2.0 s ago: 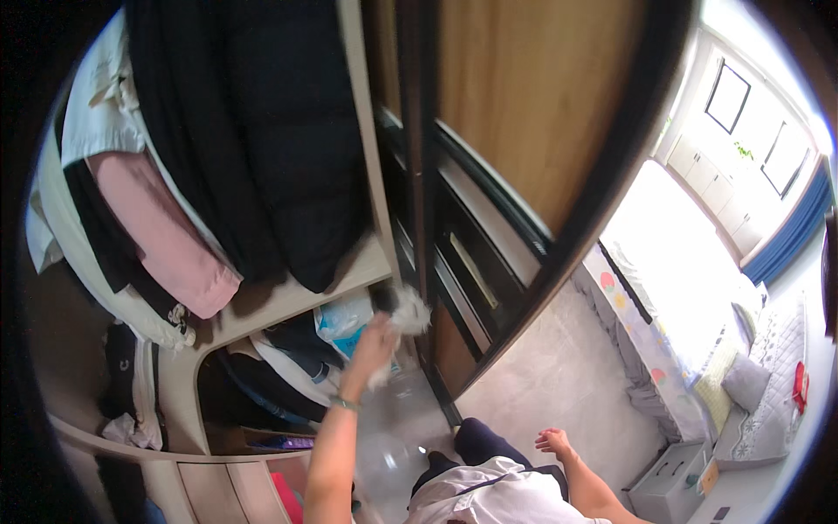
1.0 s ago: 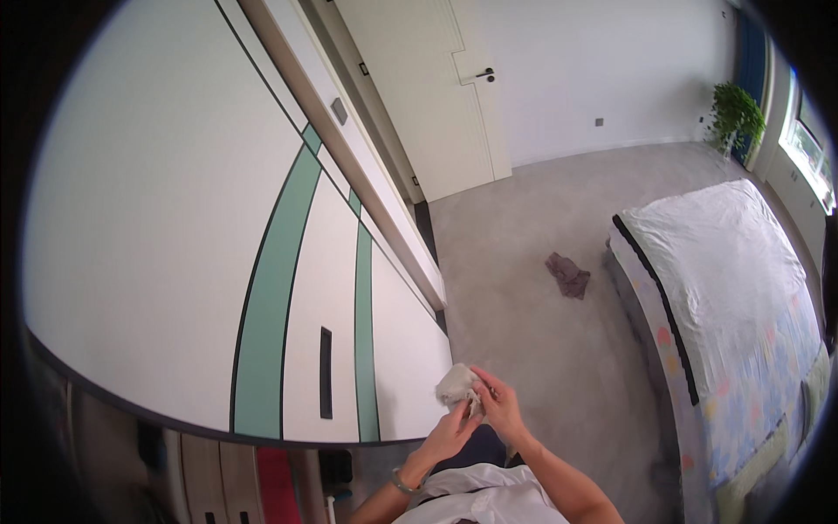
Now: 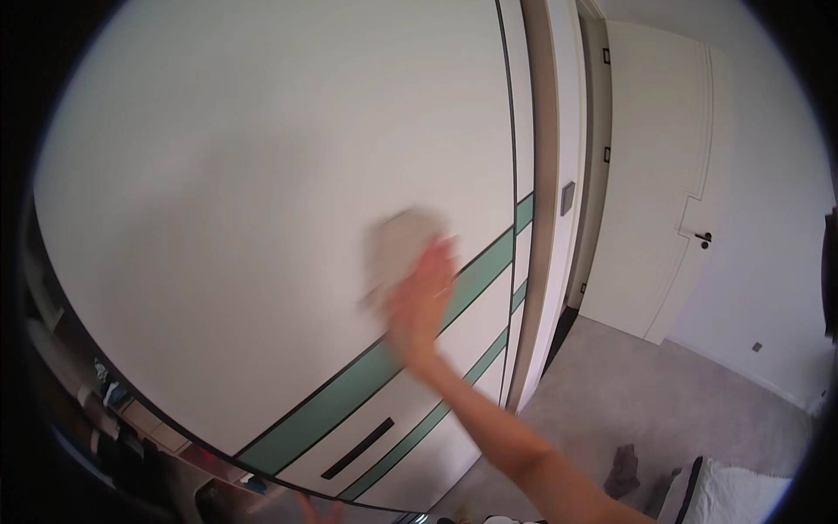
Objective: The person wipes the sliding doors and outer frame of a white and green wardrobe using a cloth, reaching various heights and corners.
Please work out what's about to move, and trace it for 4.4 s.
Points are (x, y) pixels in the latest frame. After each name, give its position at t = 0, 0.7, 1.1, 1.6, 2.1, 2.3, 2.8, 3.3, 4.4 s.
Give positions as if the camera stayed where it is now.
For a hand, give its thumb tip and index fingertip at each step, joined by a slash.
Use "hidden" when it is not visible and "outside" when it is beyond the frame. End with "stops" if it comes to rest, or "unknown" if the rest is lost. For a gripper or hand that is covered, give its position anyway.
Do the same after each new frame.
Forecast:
beige cleaning cloth: (402, 259) (484, 221) (196, 445) hidden hidden hidden hidden (345, 179) (233, 448)
white and green sliding door with black handle: (327, 288) (332, 309) (274, 339) (229, 349) (222, 360) (219, 357) (217, 354) (237, 364) (238, 368)
left hand: (329, 502)/(299, 484) (277, 490)/(267, 483) (262, 496)/(255, 483) (250, 506)/(243, 489) (248, 510)/(241, 492) (251, 509)/(243, 491) (244, 513)/(237, 494) (248, 514)/(241, 496) (250, 515)/(244, 498)
right hand: (395, 282)/(423, 241) (478, 210)/(498, 180) (216, 468)/(178, 470) unknown

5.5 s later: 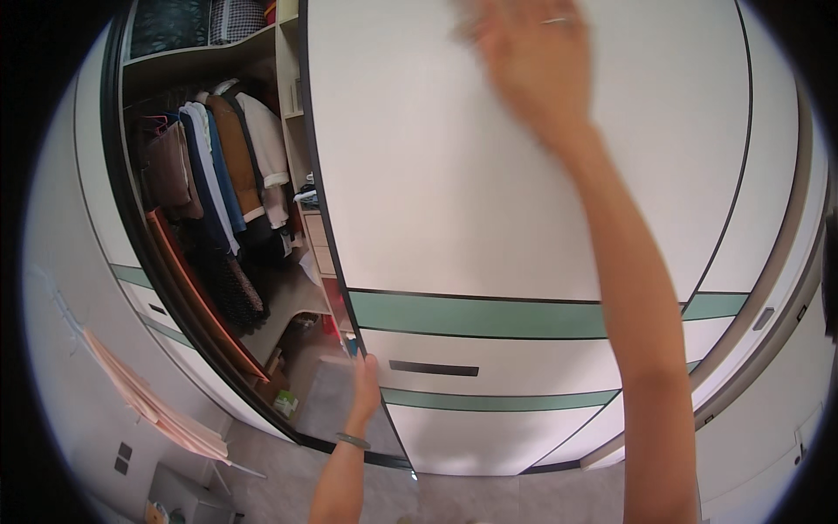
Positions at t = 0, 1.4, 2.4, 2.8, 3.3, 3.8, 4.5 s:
beige cleaning cloth: (491, 39) outside (652, 270) (677, 272) (648, 315) (668, 294) (710, 292)
white and green sliding door with black handle: (517, 236) (513, 211) (507, 222) (502, 229) (492, 229) (422, 225) (339, 192)
left hand: (369, 356)/(370, 341) (365, 356)/(368, 341) (349, 353)/(351, 339) (340, 355)/(342, 345) (333, 352)/(337, 343) (281, 344)/(289, 335) (290, 342)/(273, 338)
right hand: (482, 24)/outside outside (641, 296)/(651, 271) (656, 297)/(671, 271) (633, 329)/(648, 311) (647, 307)/(654, 293) (699, 291)/(707, 279)

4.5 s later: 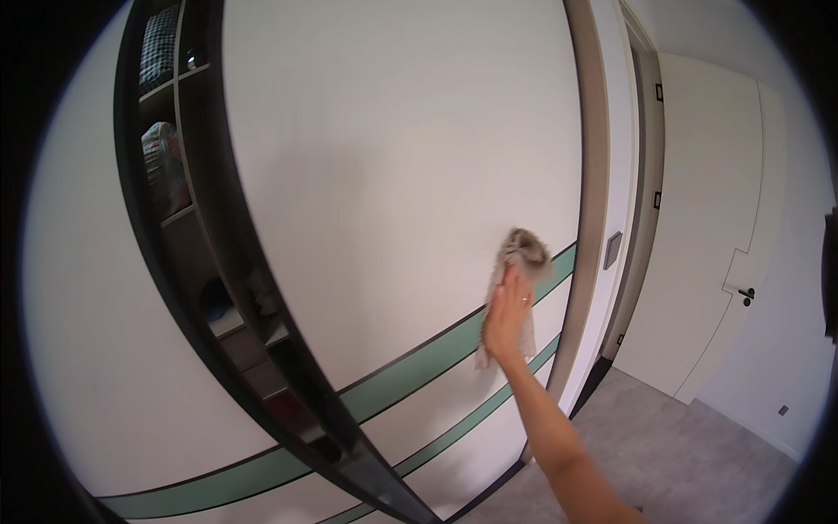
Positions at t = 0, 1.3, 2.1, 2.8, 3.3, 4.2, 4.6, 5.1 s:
beige cleaning cloth: (515, 282) (520, 45) outside outside (565, 183) (560, 289) (609, 273) (609, 256)
white and green sliding door with black handle: (124, 367) (121, 386) (134, 376) (112, 380) (131, 390) (148, 377) (156, 391) (148, 387)
left hand: outside (350, 447)/(317, 441) (366, 444)/(334, 425) (351, 447)/(328, 439) (346, 458)/(312, 441) (341, 447)/(312, 430) stops
right hand: (495, 292)/(503, 269) (479, 32)/(483, 1) outside outside (548, 182)/(554, 161) (552, 294)/(556, 277) (623, 271)/(625, 260) (622, 243)/(621, 231)

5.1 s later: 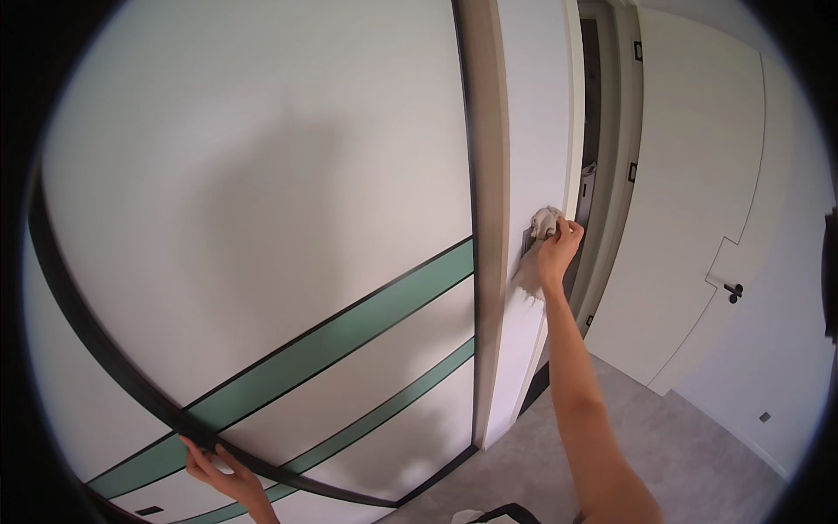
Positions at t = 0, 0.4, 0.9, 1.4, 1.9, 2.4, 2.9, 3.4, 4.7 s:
beige cleaning cloth: (538, 249) (568, 252) (460, 261) (239, 421) (468, 277) (462, 281) (480, 295) (429, 346) (377, 475)
white and green sliding door with black handle: (81, 406) (85, 406) (80, 410) (88, 414) (85, 416) (81, 403) (85, 403) (85, 417) (304, 520)
left hand: (213, 451)/(183, 437) (212, 450)/(183, 437) (216, 451)/(184, 438) (223, 455)/(187, 439) (220, 454)/(185, 437) (219, 454)/(184, 437) (219, 451)/(184, 436) (220, 460)/(185, 444) outside
right hand: (556, 232)/(556, 217) (575, 250)/(579, 241) (441, 286)/(450, 266) (252, 445)/(226, 430) (445, 284)/(451, 264) (438, 290)/(437, 271) (453, 302)/(461, 280) (387, 381)/(393, 365) (370, 484)/(362, 480)

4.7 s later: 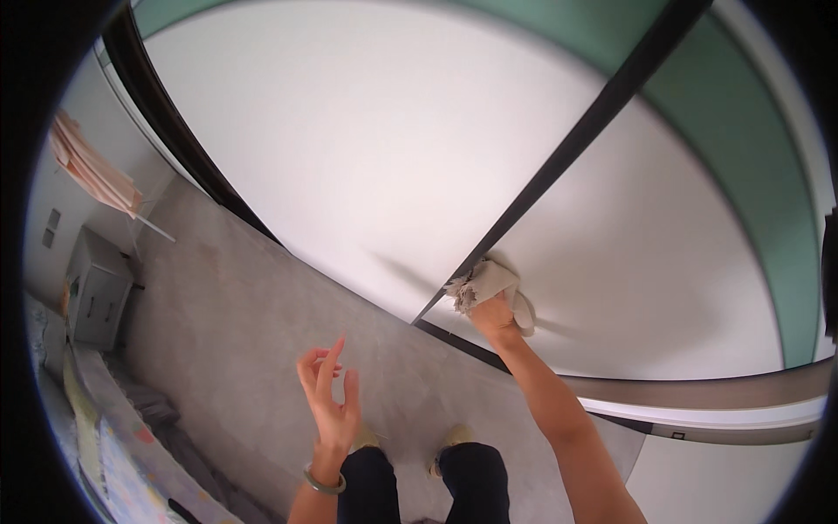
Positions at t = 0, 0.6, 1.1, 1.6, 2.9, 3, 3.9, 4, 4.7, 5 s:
beige cleaning cloth: (490, 291) (442, 316) (459, 327) (664, 211) (517, 306) (579, 289) (504, 351) (506, 357) (721, 324) (633, 359)
left hand: (349, 372)/(342, 343) (360, 397)/(357, 379) (368, 399)/(368, 384) (429, 376)/(434, 363) (427, 374)/(431, 365) (434, 369)/(438, 361) (425, 377)/(431, 369) (424, 378)/(430, 369) (438, 369)/(444, 363) (429, 378)/(437, 370)
right hand: (465, 286)/(465, 270) (432, 317)/(433, 305) (452, 336)/(455, 329) (634, 190)/(677, 177) (528, 318)/(516, 305) (572, 290)/(566, 274) (502, 352)/(494, 344) (496, 358)/(490, 348) (757, 320)/(786, 309) (617, 343)/(646, 351)

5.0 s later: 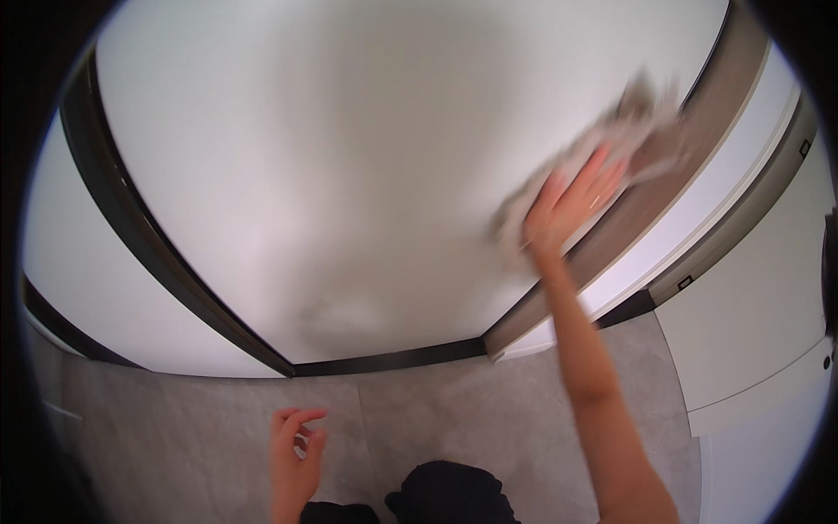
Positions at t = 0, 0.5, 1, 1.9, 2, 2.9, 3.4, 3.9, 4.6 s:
beige cleaning cloth: (596, 170) (596, 159) (596, 149) hidden hidden (348, 381) outside (100, 264) (232, 231)
white and green sliding door with black handle: (65, 223) (65, 223) (65, 223) (65, 223) (100, 70) (88, 190) hidden hidden hidden
left hand: (321, 436)/(322, 417) (301, 451)/(302, 433) (314, 405)/(313, 384) (68, 308)/(61, 307) (68, 298)/(66, 295) (72, 298)/(89, 281) (81, 291)/(96, 276) (79, 294)/(96, 280) (85, 287)/(99, 273)

